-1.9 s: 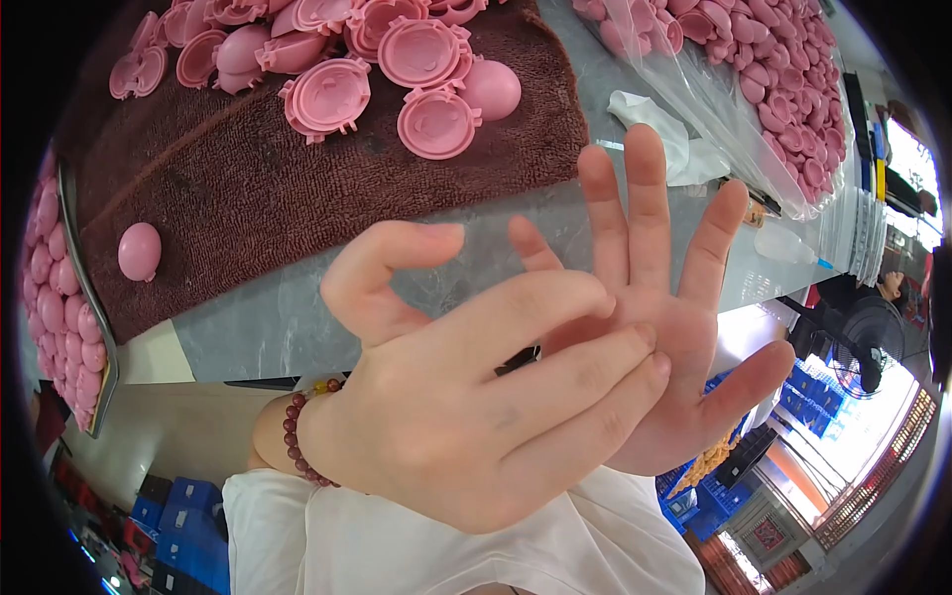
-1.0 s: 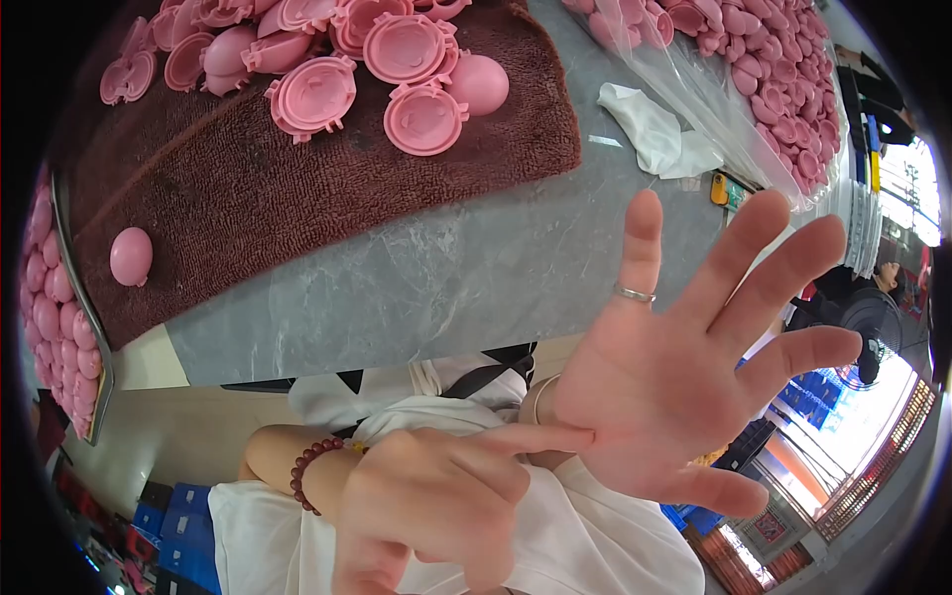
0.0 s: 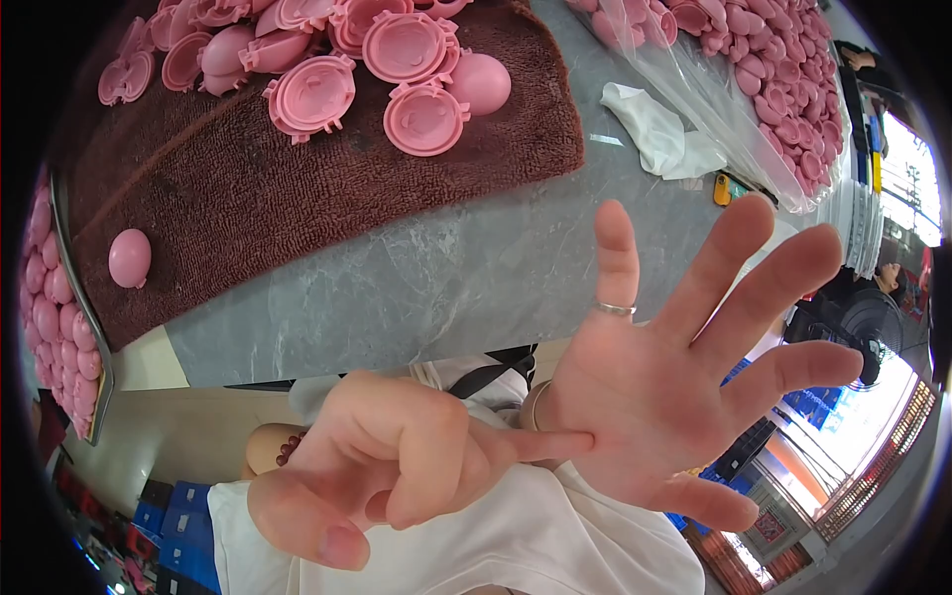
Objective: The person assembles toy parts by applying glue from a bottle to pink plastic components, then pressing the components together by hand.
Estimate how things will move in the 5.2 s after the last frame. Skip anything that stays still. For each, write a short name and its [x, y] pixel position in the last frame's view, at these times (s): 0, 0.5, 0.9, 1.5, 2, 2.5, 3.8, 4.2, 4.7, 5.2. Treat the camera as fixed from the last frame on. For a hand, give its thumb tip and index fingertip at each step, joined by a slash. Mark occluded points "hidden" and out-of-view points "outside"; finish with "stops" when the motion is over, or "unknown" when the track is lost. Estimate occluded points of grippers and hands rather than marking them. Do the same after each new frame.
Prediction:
left hand: [364, 568]/[389, 522] [355, 568]/[386, 525] [350, 560]/[382, 518] [348, 565]/[384, 522] [341, 558]/[379, 515] [334, 527]/[379, 497] [314, 466]/[366, 470] [298, 427]/[379, 474] [263, 415]/[376, 475] [273, 419]/[376, 475]

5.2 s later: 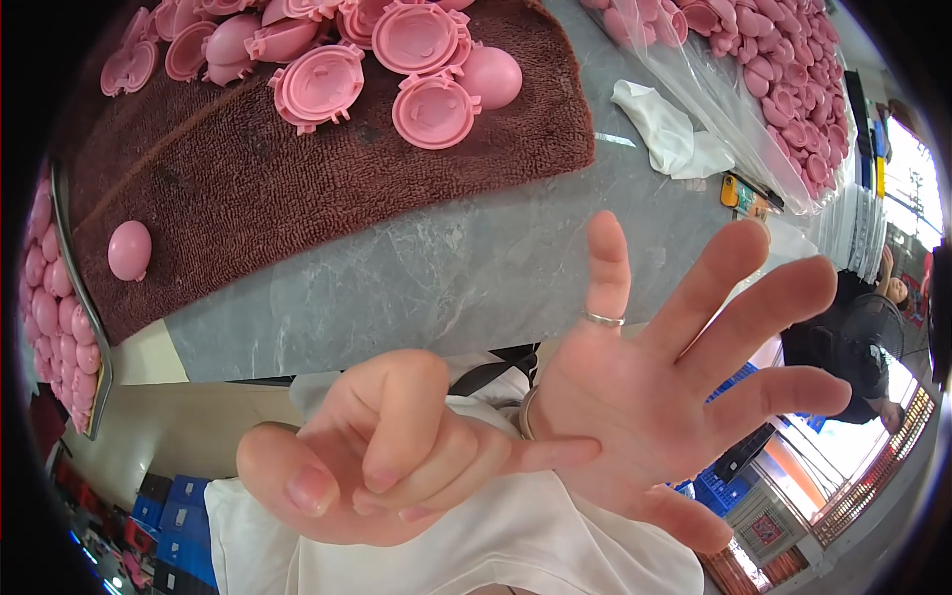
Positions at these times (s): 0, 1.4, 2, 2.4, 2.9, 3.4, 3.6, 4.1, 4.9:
left hand: [258, 428]/[366, 481] [297, 464]/[361, 470] [251, 425]/[344, 477] [221, 409]/[332, 477] [231, 413]/[337, 474] [267, 438]/[323, 470] [269, 432]/[320, 461] [541, 532]/[519, 514] [604, 486]/[552, 507]

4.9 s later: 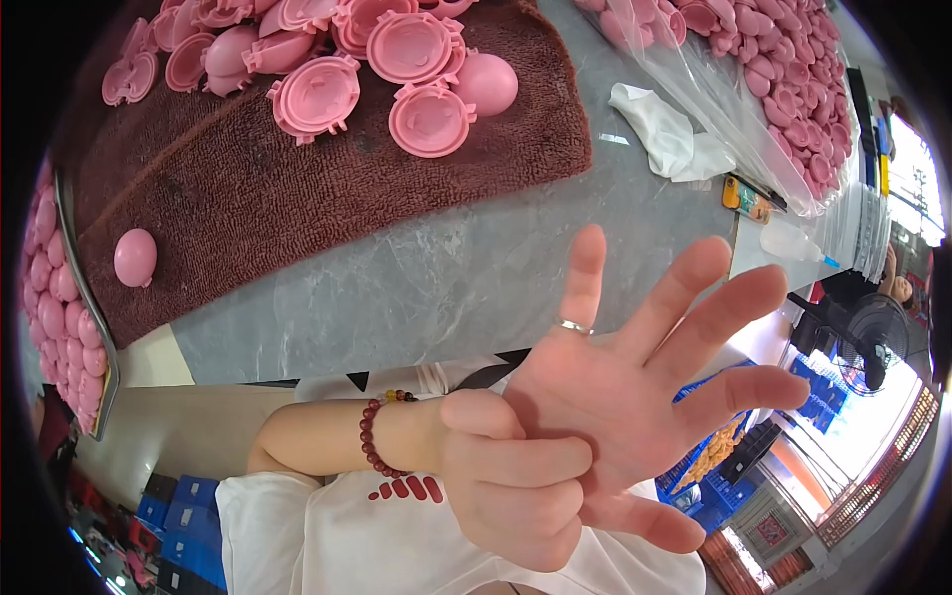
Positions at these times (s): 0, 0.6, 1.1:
left hand: [607, 491]/[555, 511] [563, 507]/[536, 507] [573, 532]/[537, 509]
right hand: [711, 540]/[802, 362] outside/[789, 504] [605, 499]/[742, 574]

